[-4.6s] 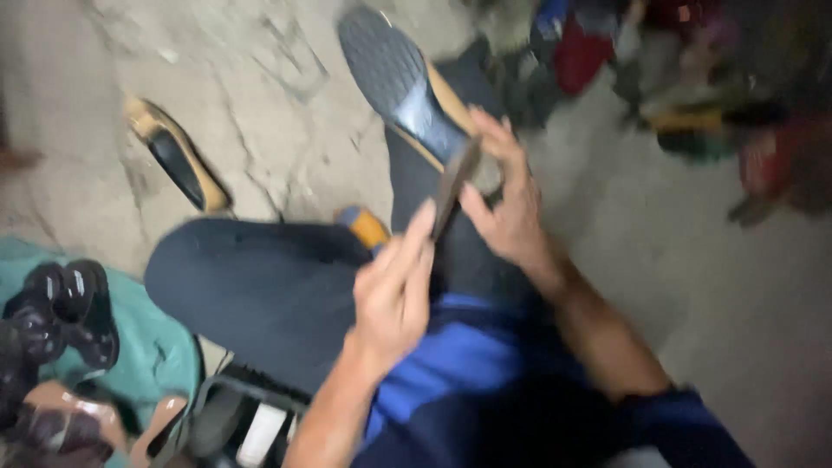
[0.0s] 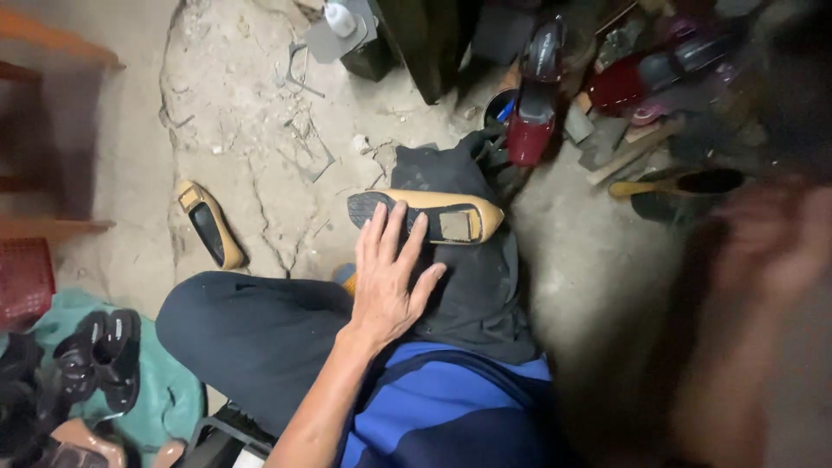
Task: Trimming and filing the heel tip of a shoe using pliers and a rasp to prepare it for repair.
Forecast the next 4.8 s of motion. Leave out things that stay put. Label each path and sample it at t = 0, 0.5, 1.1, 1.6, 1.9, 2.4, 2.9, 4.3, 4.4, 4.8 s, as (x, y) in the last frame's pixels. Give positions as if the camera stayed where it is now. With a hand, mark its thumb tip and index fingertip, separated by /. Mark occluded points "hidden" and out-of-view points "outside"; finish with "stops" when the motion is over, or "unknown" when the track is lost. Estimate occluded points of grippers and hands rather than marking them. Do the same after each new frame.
tan heeled shoe with black sole: (426, 217) (386, 243) (400, 248) (402, 237) (352, 237) (312, 254) (310, 263) (313, 291) (312, 295) (317, 306)
blue-handled cutting pliers: hidden (378, 251) (296, 279) (330, 327) (330, 348) (311, 352) (318, 342) (311, 342) (311, 344) (296, 349)
left hand: (442, 264)/(425, 215) (396, 276)/(377, 221) (300, 290)/(291, 234) (340, 322)/(339, 302) (339, 364)/(316, 328) (318, 370)/(303, 360) (314, 369)/(298, 346) (296, 346)/(291, 354) (291, 349)/(288, 361) (268, 336)/(259, 334)
right hand: (800, 201)/(776, 180) (408, 277)/(409, 256) (431, 289)/(440, 256) (420, 281)/(434, 243) (393, 297)/(407, 260) (365, 315)/(364, 286) (368, 324)/(362, 292) (358, 339)/(359, 288) (360, 341)/(357, 291) (368, 351)/(358, 302)

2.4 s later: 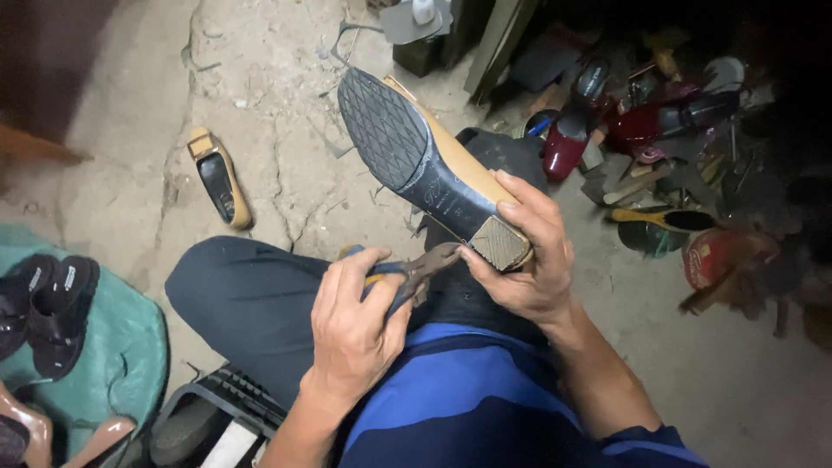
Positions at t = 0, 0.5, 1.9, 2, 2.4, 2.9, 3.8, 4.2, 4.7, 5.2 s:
tan heeled shoe with black sole: (435, 172) (427, 182) (417, 213) (415, 217) (410, 231) (462, 153) (461, 152) (459, 154) (445, 166) (439, 176)
blue-handled cutting pliers: (408, 273) (415, 265) (423, 259) (423, 261) (418, 258) (437, 269) (436, 263) (437, 259) (431, 238) (426, 238)
left hand: (409, 293)/(403, 278) (402, 293)/(397, 264) (413, 258)/(393, 270) (410, 259)/(388, 276) (391, 240)/(375, 238) (435, 291)/(425, 274) (432, 290)/(421, 269) (439, 280)/(426, 277) (421, 250)/(416, 266) (411, 246)/(406, 252)
right hand: (462, 248)/(504, 207) (461, 257)/(494, 214) (452, 270)/(475, 215) (453, 273)/(473, 218) (452, 286)/(466, 230) (468, 236)/(514, 210) (467, 221)/(492, 214) (465, 221)/(484, 215) (456, 229)/(476, 194) (453, 231)/(469, 195)

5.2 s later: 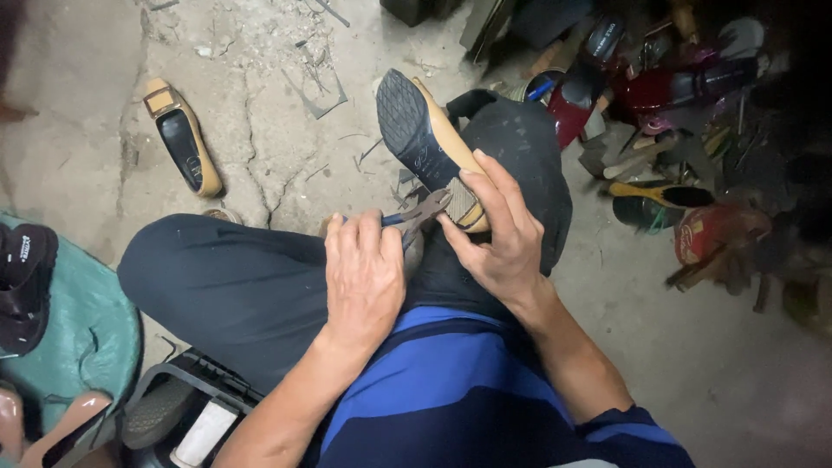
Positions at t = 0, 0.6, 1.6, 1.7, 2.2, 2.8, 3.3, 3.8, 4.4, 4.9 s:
tan heeled shoe with black sole: (429, 149) (437, 152) (417, 149) (414, 146) (465, 134) (442, 137) (441, 135) (508, 112) (493, 128) (487, 143)
blue-handled cutting pliers: (413, 218) (420, 199) (375, 164) (373, 166) (383, 168) (390, 179) (347, 147) (62, 203) (190, 240) (249, 257)
left hand: (397, 228)/(391, 234) (406, 215)/(397, 219) (359, 169)/(346, 167) (362, 168)/(344, 175) (370, 167)/(353, 173) (375, 179)/(359, 183) (349, 147)/(363, 155) (50, 181)/(26, 168) (278, 253)/(272, 246) (226, 247)/(200, 264)
right hand: (443, 211)/(463, 172) (444, 198)/(457, 152) (424, 166)/(433, 137) (420, 171)/(429, 141) (417, 175)/(438, 147) (418, 171)/(423, 156) (440, 176)/(462, 132) (502, 189)/(558, 161) (507, 187)/(531, 164) (498, 200)/(520, 183)

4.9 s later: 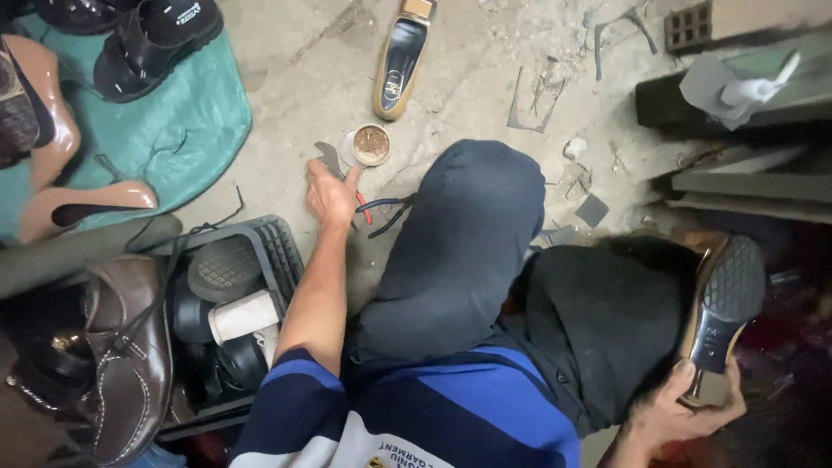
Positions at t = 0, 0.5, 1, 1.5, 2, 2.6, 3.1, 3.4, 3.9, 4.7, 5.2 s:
tan heeled shoe with black sole: (722, 319) (750, 300) (741, 319) (743, 312) (743, 311) (742, 316) (755, 312) (753, 325) (752, 317) stops
long rusty pliers with red handle: (341, 179) (316, 183) (453, 194) (747, 401) (764, 407) (578, 369) (468, 138) (316, 164) (337, 182) (368, 207) (368, 207)
left hand: (357, 171)/(325, 167) (321, 177)/(313, 180) (435, 182)/(468, 173) (702, 410)/(741, 394) (706, 406)/(750, 395) (619, 369)/(621, 346) (428, 170)/(437, 145) (332, 180)/(315, 173) (379, 155)/(375, 151) (367, 144)/(368, 137) (363, 143)/(361, 139)
right hand: (691, 364)/(727, 371) (706, 353)/(752, 358) (693, 360)/(747, 362) (679, 356)/(760, 361) (679, 352)/(758, 356) (679, 354)/(758, 364) (697, 360)/(767, 367) (706, 373)/(760, 389) (708, 363)/(758, 376) stops

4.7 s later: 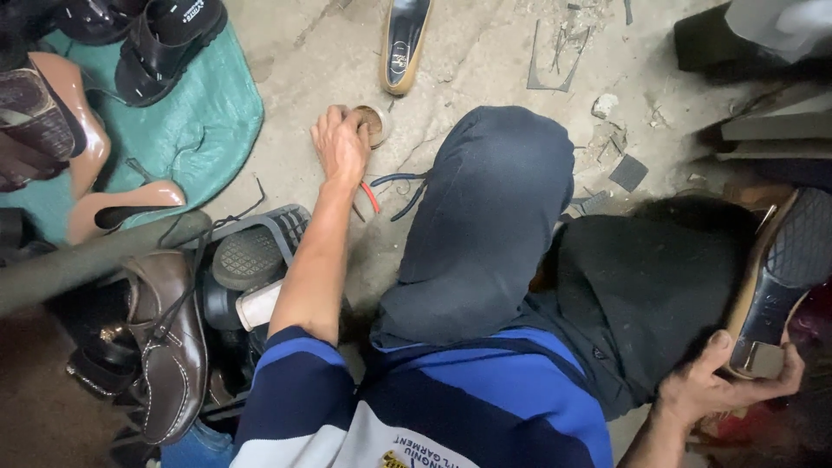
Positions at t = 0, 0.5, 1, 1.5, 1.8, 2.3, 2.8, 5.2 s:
tan heeled shoe with black sole: (780, 283) (781, 287) (765, 274) (784, 276) (788, 283) (790, 289) (813, 296) (787, 287)
left hand: (364, 128)/(364, 120) (358, 127)/(356, 123) (366, 100)/(366, 98) (777, 372)/(765, 374) (798, 375)/(780, 373) (781, 367)/(774, 369) (793, 376)/(780, 373) (290, 121)/(304, 120)
right hand: (728, 335)/(784, 344) (730, 335)/(785, 346) (706, 334)/(772, 333) (719, 331)/(778, 345) (725, 336)/(769, 344) (732, 341)/(771, 344) (744, 354)/(774, 351) (735, 357)/(748, 363)

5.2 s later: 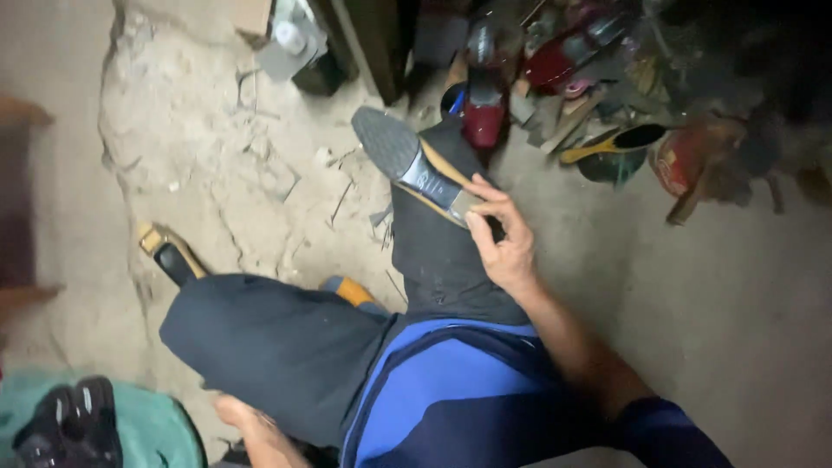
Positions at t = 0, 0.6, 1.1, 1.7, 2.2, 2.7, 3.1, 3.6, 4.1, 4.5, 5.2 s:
tan heeled shoe with black sole: (419, 166) (394, 164) (395, 162) (391, 159) (398, 161) (401, 155) (413, 164) (422, 165) (415, 162) stops
long rusty pliers with red handle: hidden (312, 284) (424, 246) (417, 250) (393, 234) (389, 228) (374, 215) (450, 170) (447, 165) stops
left hand: (210, 400)/(223, 385) (318, 334)/(293, 298) (422, 285)/(417, 248) (416, 281)/(414, 245) (402, 276)/(380, 243) (403, 263)/(372, 233) (413, 231)/(405, 221) (473, 203)/(459, 197) (472, 200)/(455, 195) stops
right hand: (472, 220)/(476, 216) (449, 212)/(453, 205) (445, 205)/(444, 204) (446, 205)/(446, 205) (436, 211)/(453, 178) (440, 207)/(453, 177) (457, 211)/(470, 183) (469, 219)/(487, 190) (473, 221)/(477, 208) (482, 218)/(478, 210) (495, 200)/(497, 199)

